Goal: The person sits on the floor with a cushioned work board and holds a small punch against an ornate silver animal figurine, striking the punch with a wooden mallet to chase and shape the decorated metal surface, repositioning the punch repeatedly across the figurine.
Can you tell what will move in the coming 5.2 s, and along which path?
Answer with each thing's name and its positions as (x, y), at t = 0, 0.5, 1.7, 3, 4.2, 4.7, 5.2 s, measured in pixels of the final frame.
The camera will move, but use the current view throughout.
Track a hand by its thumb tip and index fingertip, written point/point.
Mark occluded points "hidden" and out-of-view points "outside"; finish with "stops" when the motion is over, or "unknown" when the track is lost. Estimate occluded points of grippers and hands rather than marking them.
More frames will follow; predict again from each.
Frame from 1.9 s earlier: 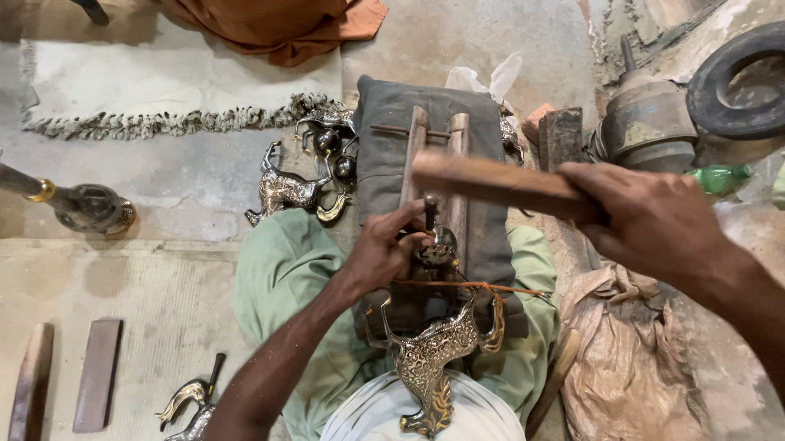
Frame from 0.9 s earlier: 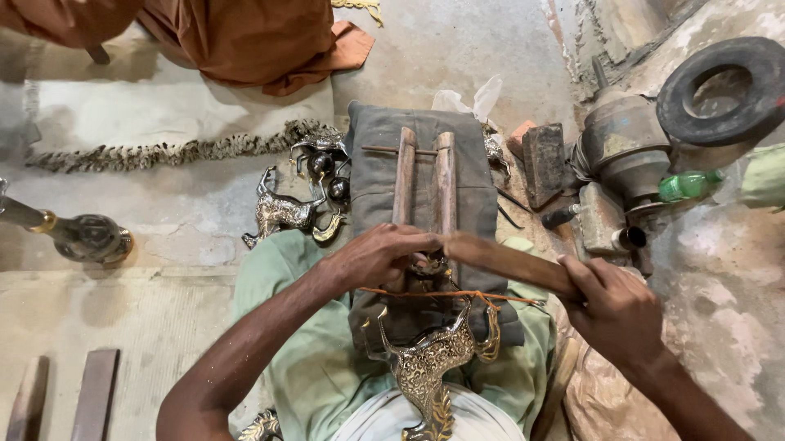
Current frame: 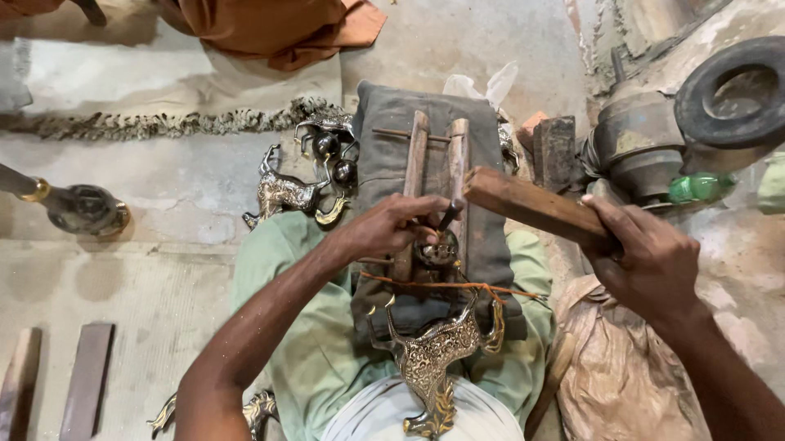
wooden mallet stick: (546, 212) (533, 199) (511, 148) (464, 297) (452, 366) (487, 345) (523, 274)
small dark metal punch: (448, 218) (449, 219) (401, 213) (341, 277) (407, 295) (424, 241) (469, 246)
ornate silver horse figurine on a ball: (437, 344) (437, 344) (437, 344) (437, 344) (431, 393) stops
left hand: (436, 237)/(455, 204) (414, 234)/(448, 214) (418, 236)/(410, 214) (363, 291)/(353, 270) (433, 327)/(425, 306) (435, 274)/(429, 253) (457, 272)/(472, 231)
right hand: (589, 241)/(593, 200) (578, 216)/(579, 183) (539, 157)/(526, 131) (480, 353)/(483, 300) (441, 394)/(430, 362) (464, 371)/(471, 349) (515, 325)/(531, 293)

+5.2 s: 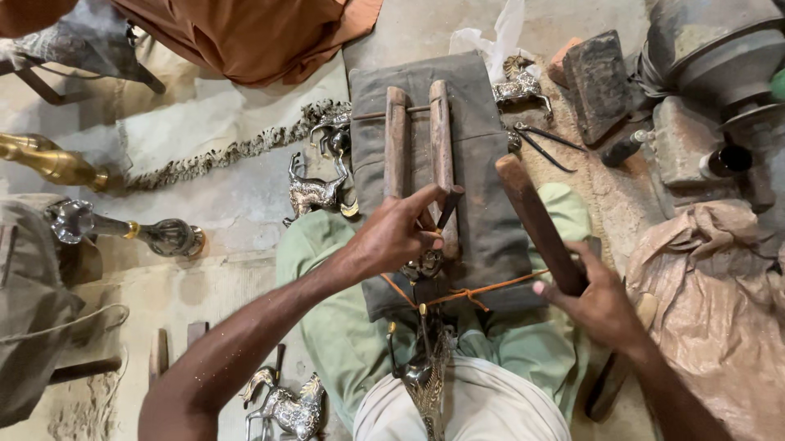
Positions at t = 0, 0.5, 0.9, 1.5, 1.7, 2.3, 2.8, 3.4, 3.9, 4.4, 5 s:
wooden mallet stick: (542, 229) (540, 215) (543, 226) (540, 259) (539, 267) (572, 238) (538, 223) (535, 181) (502, 169) (502, 162) (524, 177)
small dark metal punch: (448, 211) (455, 215) (459, 221) (465, 235) (464, 241) (467, 231) (454, 220) (428, 209) (417, 212) (412, 220) (407, 206)
left hand: (439, 240)/(450, 195) (450, 250)/(450, 206) (445, 246)/(458, 212) (448, 257)/(466, 227) (445, 263)/(473, 233) (444, 257)/(473, 226) (440, 249)/(451, 213) (427, 240)/(424, 201) (420, 237)/(416, 194) (419, 241)/(407, 204) (415, 236)/(403, 191)
right hand: (536, 288)/(558, 250) (554, 269)/(568, 225) (561, 275)/(572, 237) (546, 307)/(565, 271) (541, 311)/(561, 279) (542, 292)/(564, 272) (553, 270)/(557, 233) (551, 220)/(553, 171) (541, 216)/(535, 162) (544, 217)/(542, 168) (551, 224)/(563, 176)

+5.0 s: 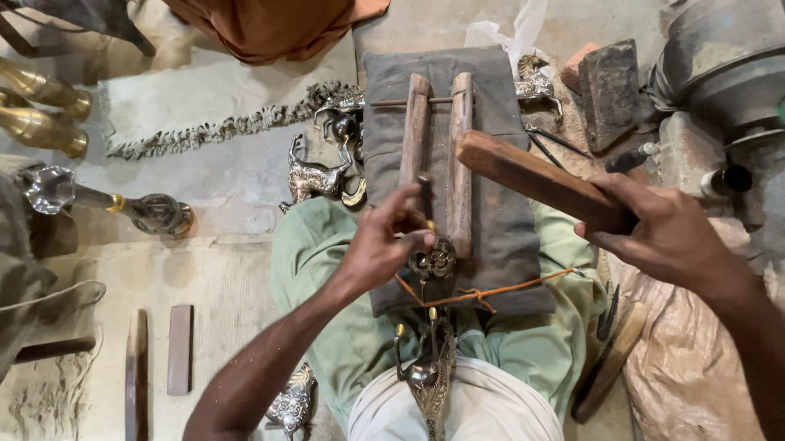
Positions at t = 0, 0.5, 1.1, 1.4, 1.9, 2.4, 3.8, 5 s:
wooden mallet stick: (548, 185) (550, 174) (593, 237) (539, 267) (551, 260) (579, 224) (502, 133) (541, 145)
small dark metal punch: (427, 205) (449, 218) (472, 238) (468, 247) (455, 235) (463, 216) (405, 218) (435, 218)
left hand: (433, 236)/(423, 188) (436, 243)/(448, 204) (433, 249)/(476, 226) (438, 255)/(482, 237) (427, 246)/(469, 230) (442, 242)/(466, 204) (421, 240)/(407, 220) (428, 245)/(435, 205)
right hand: (572, 235)/(588, 187) (589, 231)/(585, 184) (574, 274)/(595, 243) (566, 291)/(583, 265) (568, 286)/(584, 260) (574, 255)/(598, 224) (542, 138)/(522, 103) (590, 182)/(585, 145)

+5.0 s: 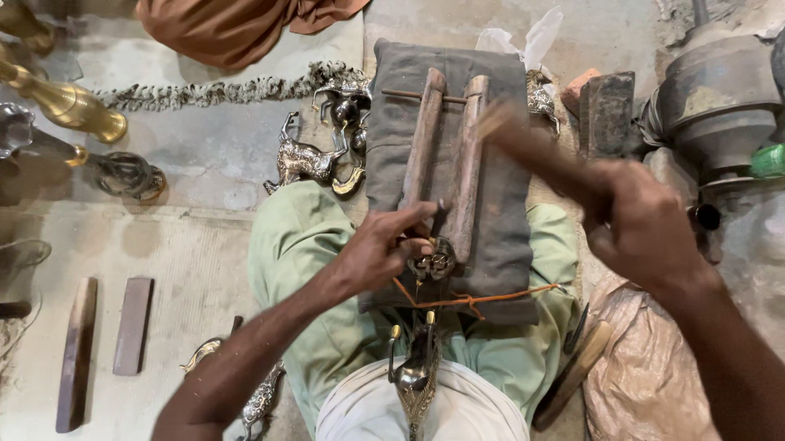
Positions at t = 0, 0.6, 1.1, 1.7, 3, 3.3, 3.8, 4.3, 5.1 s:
wooden mallet stick: (552, 163) (604, 241) (573, 203) (520, 161) (461, 261) (505, 319) (505, 334) (509, 352) (556, 259)
small dark metal punch: (438, 220) (449, 247) (446, 225) (421, 213) (375, 265) (438, 278) (495, 292) (414, 228) (481, 247)
ornate silver horse figurine on a ball: (417, 367) (417, 367) (417, 367) (417, 367) (417, 367) (444, 380) (407, 350) (421, 376) (426, 364)
left hand: (427, 247)/(440, 208) (412, 254)/(454, 241) (430, 248)/(453, 217) (418, 242)/(422, 212) (401, 286)/(378, 253) (465, 305)/(446, 276) (506, 316)/(498, 296) (427, 256)/(425, 225) (460, 268)/(488, 231)
right hand: (594, 206)/(596, 169) (597, 244)/(611, 223) (596, 228)/(610, 201) (582, 189)/(572, 153) (476, 338)/(454, 268) (479, 396)/(478, 365) (478, 385)/(469, 343) (478, 396)/(474, 363) (543, 309)/(561, 271)

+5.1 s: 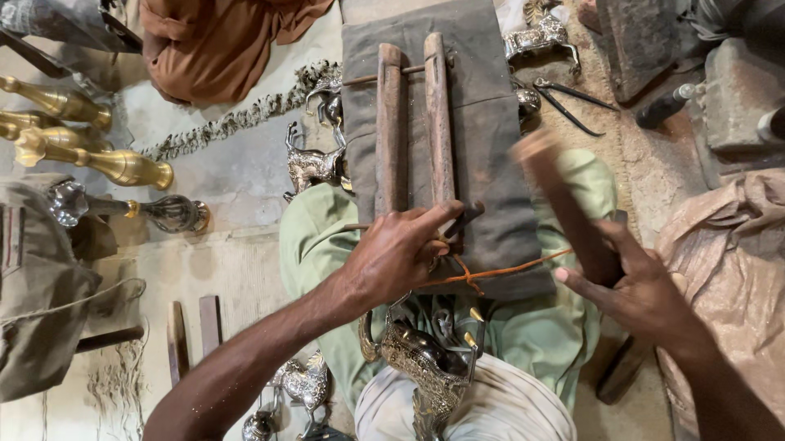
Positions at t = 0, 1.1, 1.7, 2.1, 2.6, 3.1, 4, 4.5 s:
wooden mallet stick: (570, 214) (566, 265) (557, 256) (555, 227) (553, 141) (511, 144) (556, 220) (604, 253)
small dark metal punch: (459, 223) (471, 218) (484, 232) (469, 220) (431, 218) (413, 234) (459, 225) (477, 237)
left hand: (441, 249)/(461, 205) (444, 241)/(475, 205) (449, 248)/(488, 220) (438, 245)/(466, 212) (409, 250)/(429, 199) (423, 254)/(410, 223) (431, 248)/(455, 208) (438, 251)/(479, 223)
right hand: (561, 275)/(580, 227) (540, 320)/(566, 298) (551, 301)/(572, 268) (566, 275)/(581, 239) (606, 193)/(587, 143) (574, 170)/(565, 126) (597, 242)/(605, 214) (570, 287)/(598, 264)

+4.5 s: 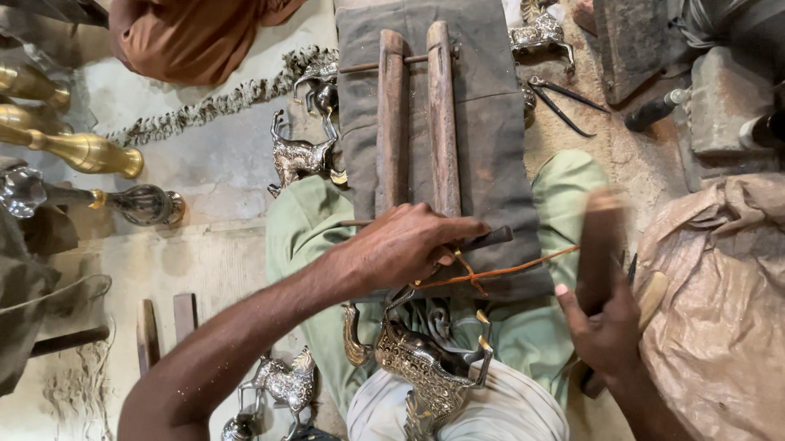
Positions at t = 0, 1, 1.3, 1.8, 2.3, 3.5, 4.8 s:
wooden mallet stick: (599, 257) (543, 198) (531, 185) (525, 182) (548, 128) (536, 160) (543, 178)
small dark metal punch: (483, 241) (459, 217) (438, 223) (424, 228) (424, 218) (399, 220) (430, 227)
left hand: (443, 255)/(485, 227) (437, 241)/(456, 205) (406, 253)/(436, 202) (421, 252)/(413, 209) (404, 249)/(420, 200) (415, 243)/(401, 215) (415, 252)/(422, 212)
right hand: (565, 290)/(592, 268) (597, 234)/(597, 191) (597, 197)/(585, 156) (591, 190)/(581, 146) (595, 190)/(590, 145) (593, 197)/(589, 147) (613, 176)/(599, 138)

